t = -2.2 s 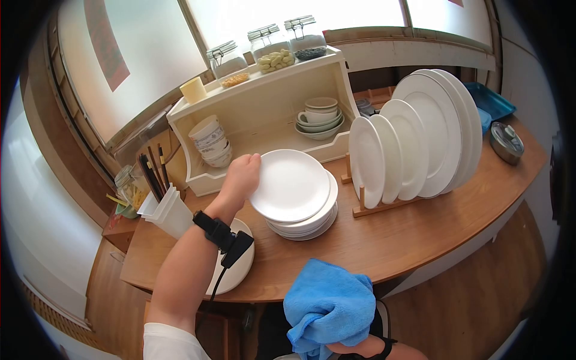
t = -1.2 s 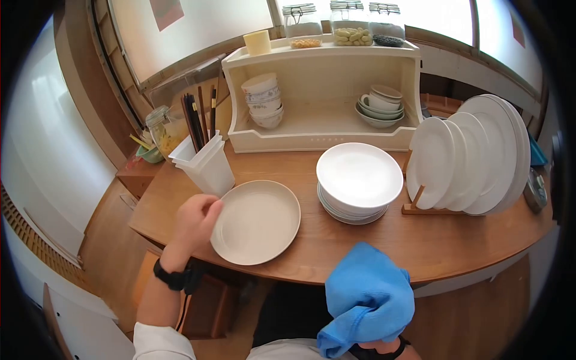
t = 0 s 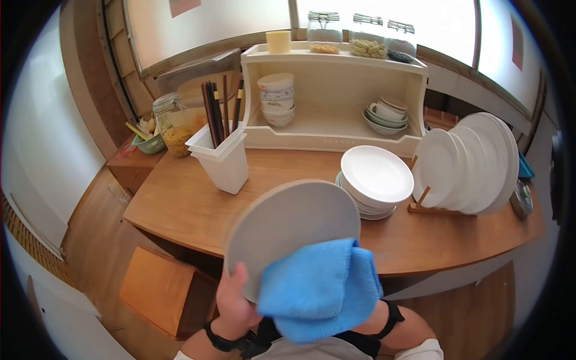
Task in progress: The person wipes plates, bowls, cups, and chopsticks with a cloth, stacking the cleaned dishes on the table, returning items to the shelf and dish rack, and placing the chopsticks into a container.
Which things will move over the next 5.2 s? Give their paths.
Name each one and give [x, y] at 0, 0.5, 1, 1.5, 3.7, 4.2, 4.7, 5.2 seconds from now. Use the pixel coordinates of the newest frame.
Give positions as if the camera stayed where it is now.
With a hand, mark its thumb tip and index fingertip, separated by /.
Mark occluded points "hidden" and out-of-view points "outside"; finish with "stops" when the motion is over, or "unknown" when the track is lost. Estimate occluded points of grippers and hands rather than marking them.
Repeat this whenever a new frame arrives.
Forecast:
large beige plate: [292, 241] [295, 256] [273, 258] [255, 263] [299, 235] [308, 257] [284, 222] [275, 217]
blue cloth: [320, 288] [304, 268] [332, 226] [357, 223] hidden [325, 314] [313, 300] [388, 276]
left hand: [234, 264]/[252, 245] [222, 314]/[239, 262] [229, 321]/[245, 275] [213, 318]/[249, 271] [252, 293]/[260, 254] [250, 302]/[260, 252] [227, 255]/[235, 231] [237, 216]/[244, 203]
right hand: [324, 289]/[307, 260] [293, 320]/[278, 287] [282, 300]/[273, 272] [339, 281]/[352, 234] unknown

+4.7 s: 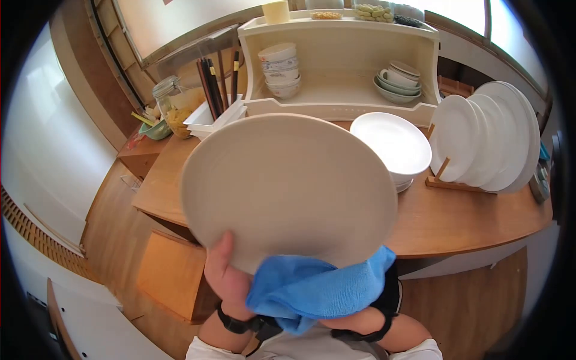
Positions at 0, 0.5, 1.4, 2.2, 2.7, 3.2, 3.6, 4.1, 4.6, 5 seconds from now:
small white plate: [392, 143] [392, 143] [392, 143] [392, 143] [391, 139] [396, 122] [322, 146] [304, 165] stops
stack of small plates: [402, 181] [402, 181] [402, 181] [402, 181] [379, 163] [382, 149] [313, 184] [296, 205] [303, 204] [304, 207]
large beige plate: [288, 198] [281, 193] [309, 198] stops
blue cloth: [317, 288] [400, 263] [442, 208] [449, 189] stops
left hand: [223, 237]/[234, 210] [238, 194]/[247, 180] [337, 142]/[326, 129] [374, 111]/[369, 129] [368, 123]/[366, 133] [370, 110]/[368, 120] [290, 138]/[297, 146] [273, 161]/[279, 164] stops
right hand: [290, 282]/[290, 249] [379, 295]/[375, 259] [445, 211]/[449, 200] [436, 159]/[418, 174] [418, 141]/[407, 155] [423, 121]/[408, 136] [359, 127]/[347, 146] [328, 146]/[329, 168] [327, 156]/[321, 171] [324, 165]/[318, 169]

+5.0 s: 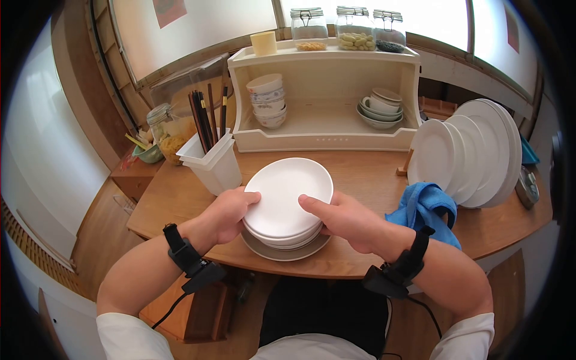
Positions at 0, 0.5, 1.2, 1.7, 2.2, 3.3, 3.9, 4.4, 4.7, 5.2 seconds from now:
small white plate: [288, 197] [285, 197] [280, 200] [282, 199] [294, 183] [319, 97] [321, 101] stops
stack of small plates: [285, 234] [284, 235] [284, 236] [287, 233] [294, 222] [322, 116] stops
large beige plate: [284, 249] [284, 249] [284, 249] [288, 246] [294, 236] [322, 125] [325, 127] [328, 121] stops
left hand: [259, 194]/[265, 194] [256, 193]/[261, 194] [248, 201]/[249, 187] [235, 202]/[254, 210] [249, 188]/[262, 196] [295, 92]/[299, 106] [300, 97]/[306, 113] [302, 103]/[295, 116] [275, 112]/[269, 108] [245, 92]/[253, 96]
right hand: [302, 198]/[299, 200] [299, 201]/[302, 206] [305, 193]/[329, 193] [319, 169]/[320, 186] [324, 157]/[323, 175] [335, 77]/[340, 97] [338, 85]/[343, 104] [314, 92]/[326, 78] [280, 109]/[289, 102] [273, 109]/[275, 107]

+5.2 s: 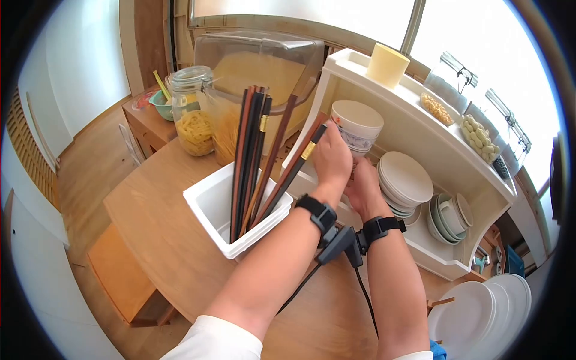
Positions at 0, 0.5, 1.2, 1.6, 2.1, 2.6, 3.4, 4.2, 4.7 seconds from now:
blue cloth: [436, 351] [436, 351] [436, 351] [436, 351] [436, 351] [436, 351] outside outside outside
stack of patterned bowls: [353, 151] [349, 158] [373, 201] [332, 294] [284, 313] [278, 315] stops
white bowl with red flowers: [357, 119] [355, 119] [388, 144] [362, 246] [309, 273] [305, 296] [392, 324] outside outside
white bowl with blue pattern: [355, 139] [352, 140] [379, 176] [344, 272] [295, 293] [294, 310] stops
left hand: [333, 122]/[334, 128] [321, 129]/[328, 133] [339, 162]/[361, 162] [294, 266]/[331, 252] [241, 273]/[274, 266] [255, 300]/[247, 257] [329, 359]/[330, 319] outside outside
right hand: [350, 159]/[351, 152] [353, 163]/[353, 145] [381, 214]/[380, 177] [338, 314]/[357, 274] [275, 339]/[311, 301] outside outside outside outside

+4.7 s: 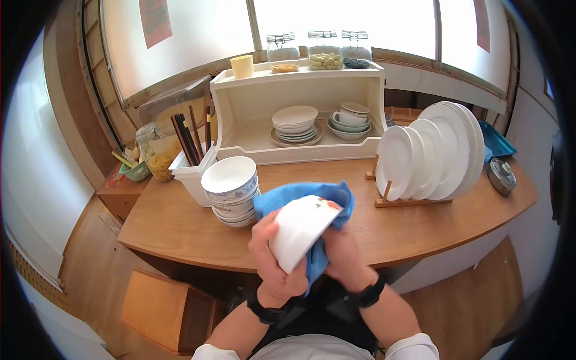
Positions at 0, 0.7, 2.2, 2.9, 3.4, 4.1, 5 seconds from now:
blue cloth: [311, 207] [332, 211] [341, 240] [351, 231] [369, 240] [371, 244] [367, 245]
white bowl with red flowers: [301, 231] [320, 234] [306, 226] [315, 212] [327, 178] [320, 177] [320, 177]
left hand: [298, 247]/[278, 215] [323, 254]/[302, 213] [322, 250]/[294, 208] [313, 209]/[303, 187] [309, 161]/[318, 173] [306, 203]/[294, 186] [206, 177]/[206, 171]
right hand: [313, 223]/[311, 206] [335, 227]/[332, 211] [301, 247]/[298, 227] [349, 238]/[340, 216] [379, 237]/[381, 226] [379, 245]/[381, 235] [375, 247]/[377, 234]

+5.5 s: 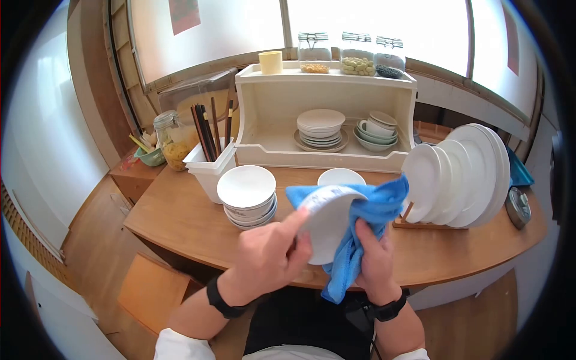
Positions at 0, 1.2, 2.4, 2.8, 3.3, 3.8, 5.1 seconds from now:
blue cloth: [362, 225] [340, 257] [380, 260] [344, 253] [342, 260] [356, 269] [351, 283]
white bowl with blue pattern: [328, 222] [330, 298] [332, 303] [331, 288] [328, 301] [314, 282] [325, 264]
left hand: [300, 234]/[300, 210] [321, 321]/[302, 295] [319, 322]/[318, 283] [323, 305]/[307, 269] [326, 321]/[301, 288] [309, 290]/[294, 264] [322, 288]/[299, 247]
right hand: [356, 225]/[360, 204] [364, 289]/[364, 272] [380, 286]/[382, 265] [326, 294]/[330, 271] [321, 292]/[326, 269] [311, 263]/[319, 241] [317, 301]/[317, 270]

